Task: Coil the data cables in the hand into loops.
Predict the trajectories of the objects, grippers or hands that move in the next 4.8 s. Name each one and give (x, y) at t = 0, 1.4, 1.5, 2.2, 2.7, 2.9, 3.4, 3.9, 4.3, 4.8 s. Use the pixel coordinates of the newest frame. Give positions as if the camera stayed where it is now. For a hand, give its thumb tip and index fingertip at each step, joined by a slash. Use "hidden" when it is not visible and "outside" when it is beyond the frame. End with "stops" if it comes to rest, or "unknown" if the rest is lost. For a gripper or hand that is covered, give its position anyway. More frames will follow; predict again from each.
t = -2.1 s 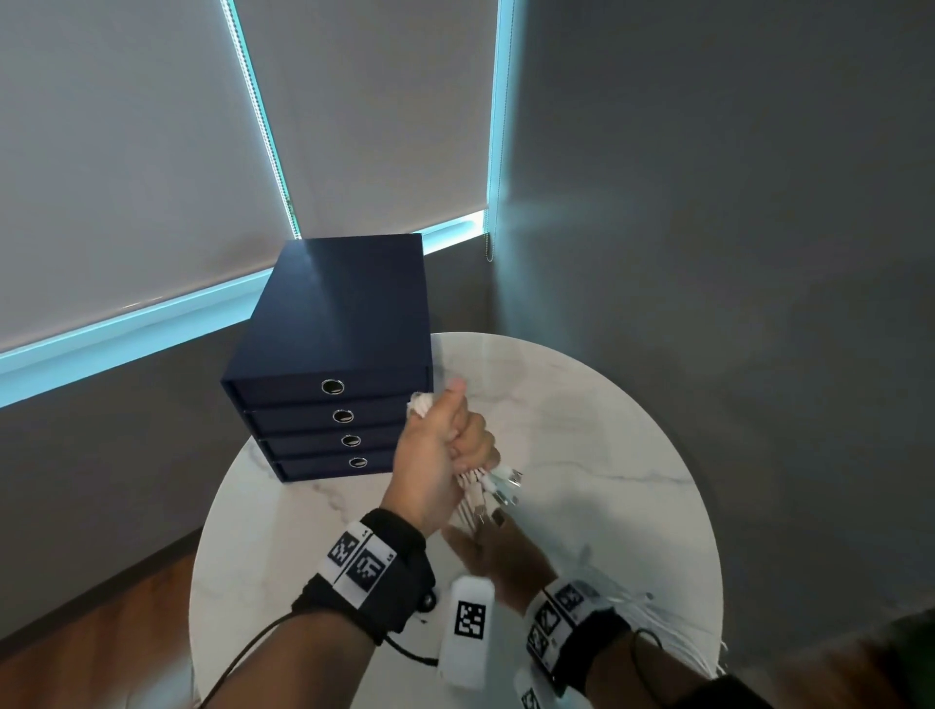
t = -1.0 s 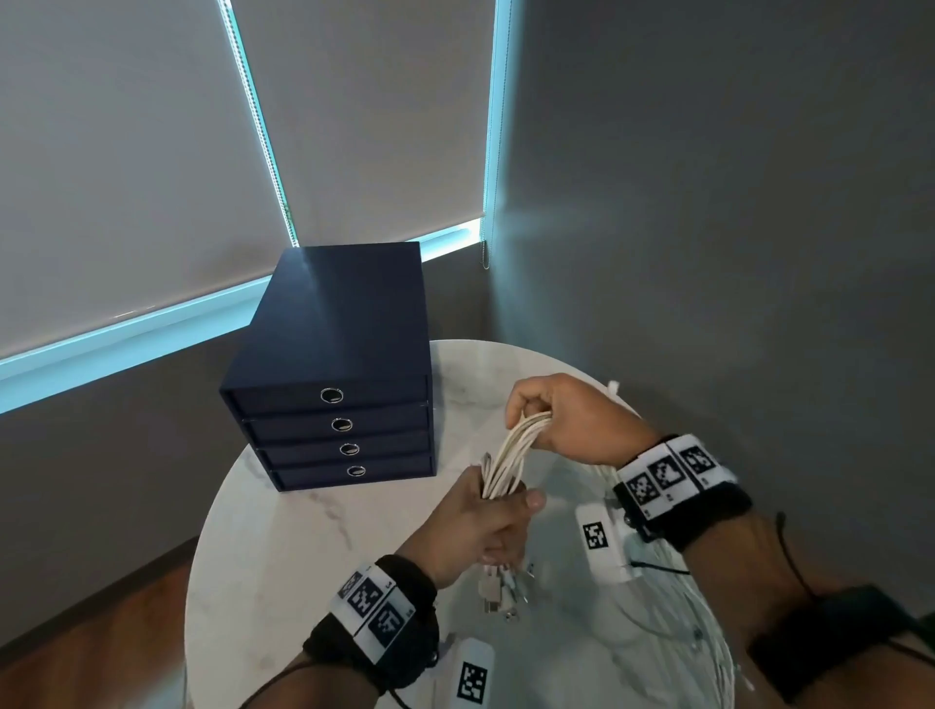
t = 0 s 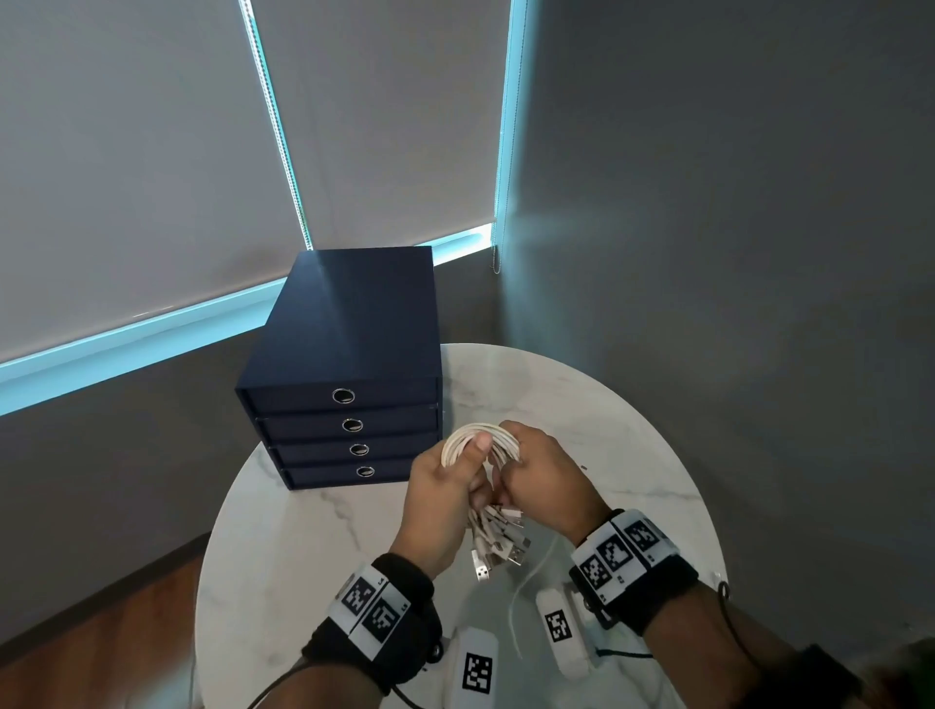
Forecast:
bundle of white data cables: (486, 482) (460, 447) (456, 454) (432, 456) (470, 469) (486, 487) (516, 485) (493, 461) (490, 457) (487, 449)
left hand: (488, 437)/(495, 469) (467, 410)/(456, 417) (468, 422)/(451, 423) (446, 426)/(428, 440) (518, 500)/(479, 474) (532, 580)/(493, 498) (536, 479)/(532, 496) (505, 433)/(512, 464) (499, 434)/(507, 443) (492, 410)/(502, 439)
right hand: (506, 476)/(485, 461) (446, 520)/(451, 528) (444, 525)/(451, 530) (451, 555)/(465, 551) (500, 539)/(496, 549) (517, 544)/(510, 544) (543, 445)/(553, 446) (510, 455)/(505, 454) (541, 437)/(557, 442) (494, 417)/(481, 455)

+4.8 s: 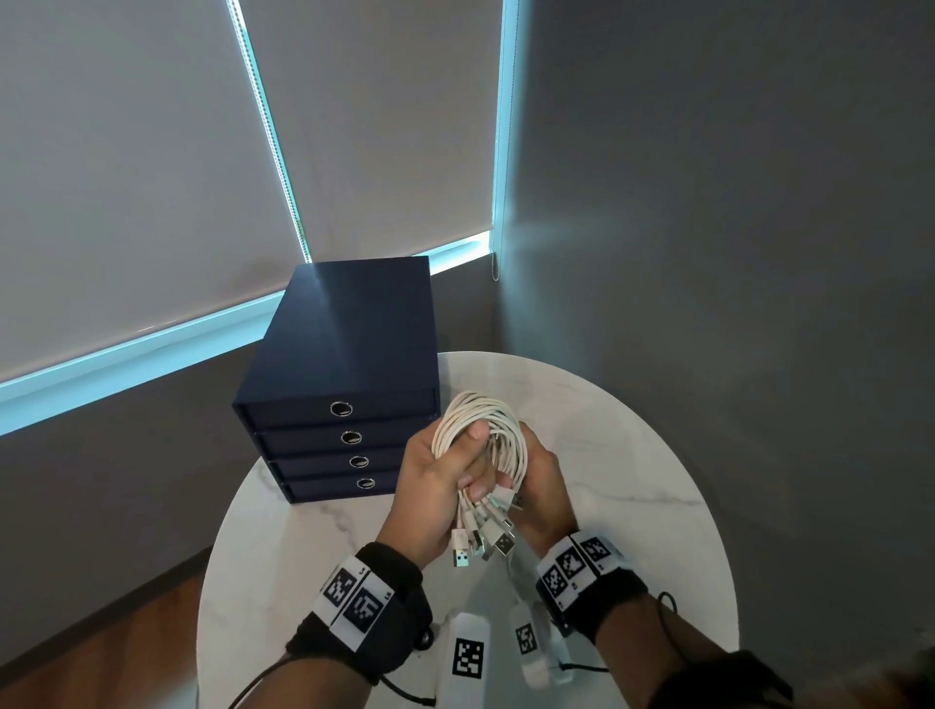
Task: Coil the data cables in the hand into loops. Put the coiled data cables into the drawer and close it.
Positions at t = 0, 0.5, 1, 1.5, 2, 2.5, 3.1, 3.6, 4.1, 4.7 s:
bundle of white data cables: (484, 460) (449, 452) (422, 466) (460, 485) (464, 487) (489, 501) (504, 512) (459, 459) (414, 449) (481, 504)
left hand: (487, 422)/(497, 451) (446, 411)/(451, 432) (480, 475)/(429, 462) (515, 552)/(474, 484) (495, 549)/(470, 498) (503, 517)/(499, 508) (520, 494)/(501, 499) (459, 433)/(440, 454) (432, 433)/(438, 452) (484, 458)/(501, 488)
right hand: (491, 427)/(479, 467) (439, 525)/(443, 538) (446, 573)/(444, 585) (485, 560)/(493, 563) (499, 573)/(499, 570) (511, 484)/(515, 481) (522, 435)/(509, 446) (500, 508)/(488, 531) (460, 559)/(476, 568) (490, 467)/(496, 482)

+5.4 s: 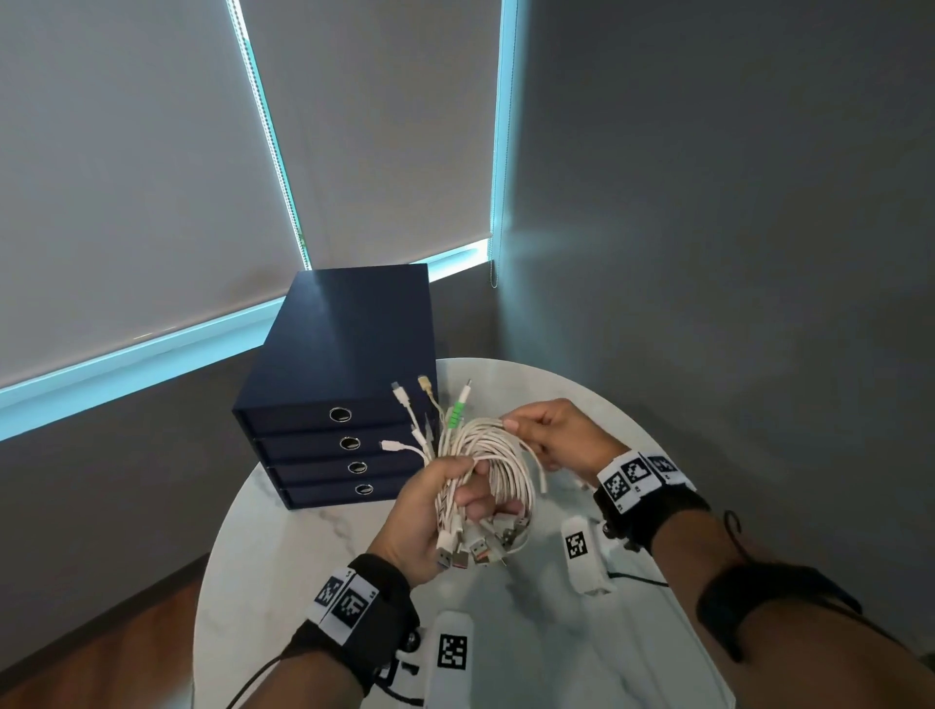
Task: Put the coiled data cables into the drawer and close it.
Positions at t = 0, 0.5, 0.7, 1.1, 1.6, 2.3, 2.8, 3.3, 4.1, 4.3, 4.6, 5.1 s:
bundle of white data cables: (485, 487) (432, 453) (406, 446) (455, 497) (483, 509) (410, 452) (395, 451) (400, 458) (471, 510) (488, 516) stops
left hand: (481, 466)/(485, 475) (432, 430)/(429, 454) (411, 437)/(418, 459) (463, 470)/(467, 499) (476, 455)/(497, 492) (407, 422)/(424, 449) (418, 438)/(409, 443) (454, 460)/(434, 462) (483, 497)/(491, 489) (499, 508)/(508, 492) (486, 498)/(484, 494) (480, 508)/(489, 503)
right hand: (505, 421)/(495, 430) (470, 512)/(456, 532) (442, 540)/(437, 560) (461, 474)/(466, 489) (481, 423)/(480, 428) (466, 528)/(455, 546) (445, 510)/(454, 546) (453, 495)/(449, 526) (488, 465)/(440, 413) (490, 496)/(446, 448) (469, 468)/(462, 470) (463, 467)/(474, 487)

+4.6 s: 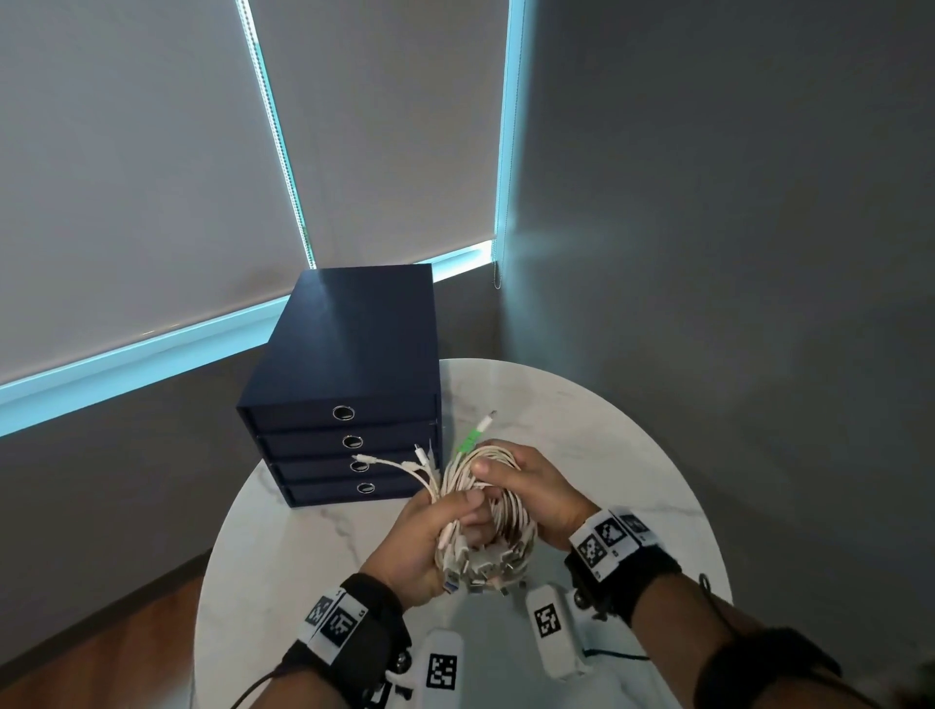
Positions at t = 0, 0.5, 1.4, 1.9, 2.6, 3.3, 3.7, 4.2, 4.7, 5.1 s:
bundle of white data cables: (484, 516) (490, 517) (451, 501) (469, 517) (439, 499) (447, 506) (435, 510) (422, 522) (392, 520) (355, 556)
left hand: (487, 497)/(486, 493) (481, 508)/(491, 502) (440, 504)/(440, 483) (476, 536)/(470, 496) (422, 494)/(431, 491) (443, 519)/(445, 508) (430, 527)/(435, 521) (415, 535)/(420, 534) (388, 530)/(386, 530) (341, 556)/(344, 558)
right hand: (471, 468)/(464, 470) (465, 466)/(475, 486) (457, 500)/(468, 479) (496, 494)/(488, 508) (448, 498)/(457, 479) (467, 488)/(468, 477) (460, 497)/(448, 514) (451, 500)/(444, 529) (419, 503)/(421, 523) (377, 530)/(376, 560)

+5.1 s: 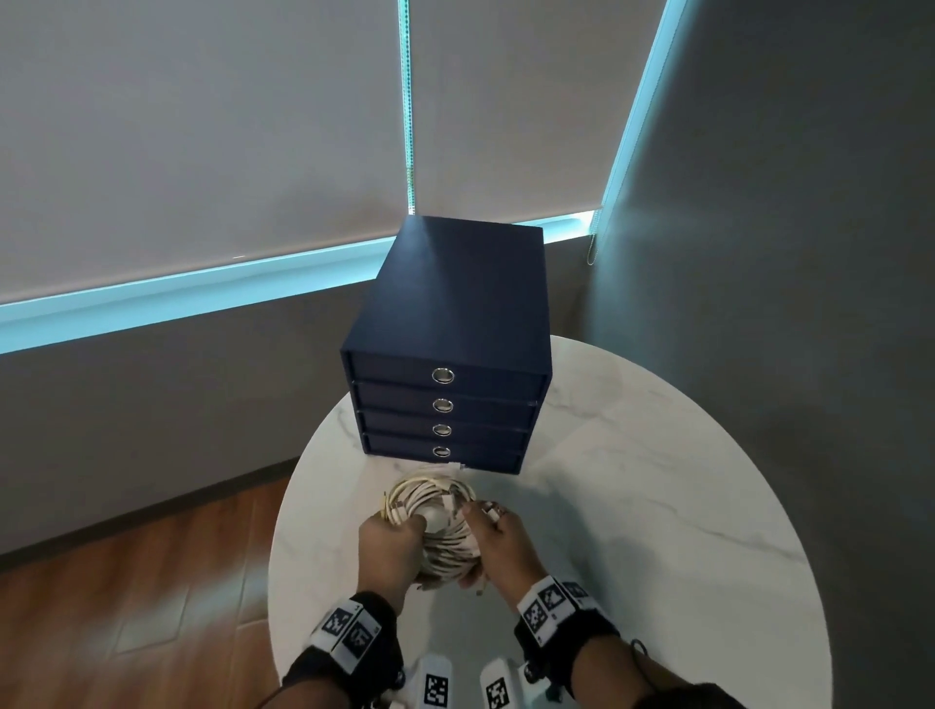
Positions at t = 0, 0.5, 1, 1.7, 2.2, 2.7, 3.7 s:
bundle of white data cables: (434, 523) (359, 531) (346, 535) (346, 525) (390, 508) (426, 513) (400, 507)
navy blue drawer with ring pull: (441, 452) (441, 452) (438, 453) (438, 499) (433, 523) stops
left hand: (419, 520)/(421, 522) (336, 534)/(337, 527) (327, 537)/(329, 529) (331, 520)/(337, 511) (367, 500)/(371, 501) (416, 499)/(416, 497) (402, 490)/(384, 485)
right hand: (461, 504)/(454, 533) (442, 496)/(432, 500) (434, 477)/(435, 455) (421, 567)/(411, 540) (426, 638)/(407, 643) (418, 481)/(437, 461) (398, 515)/(405, 472)

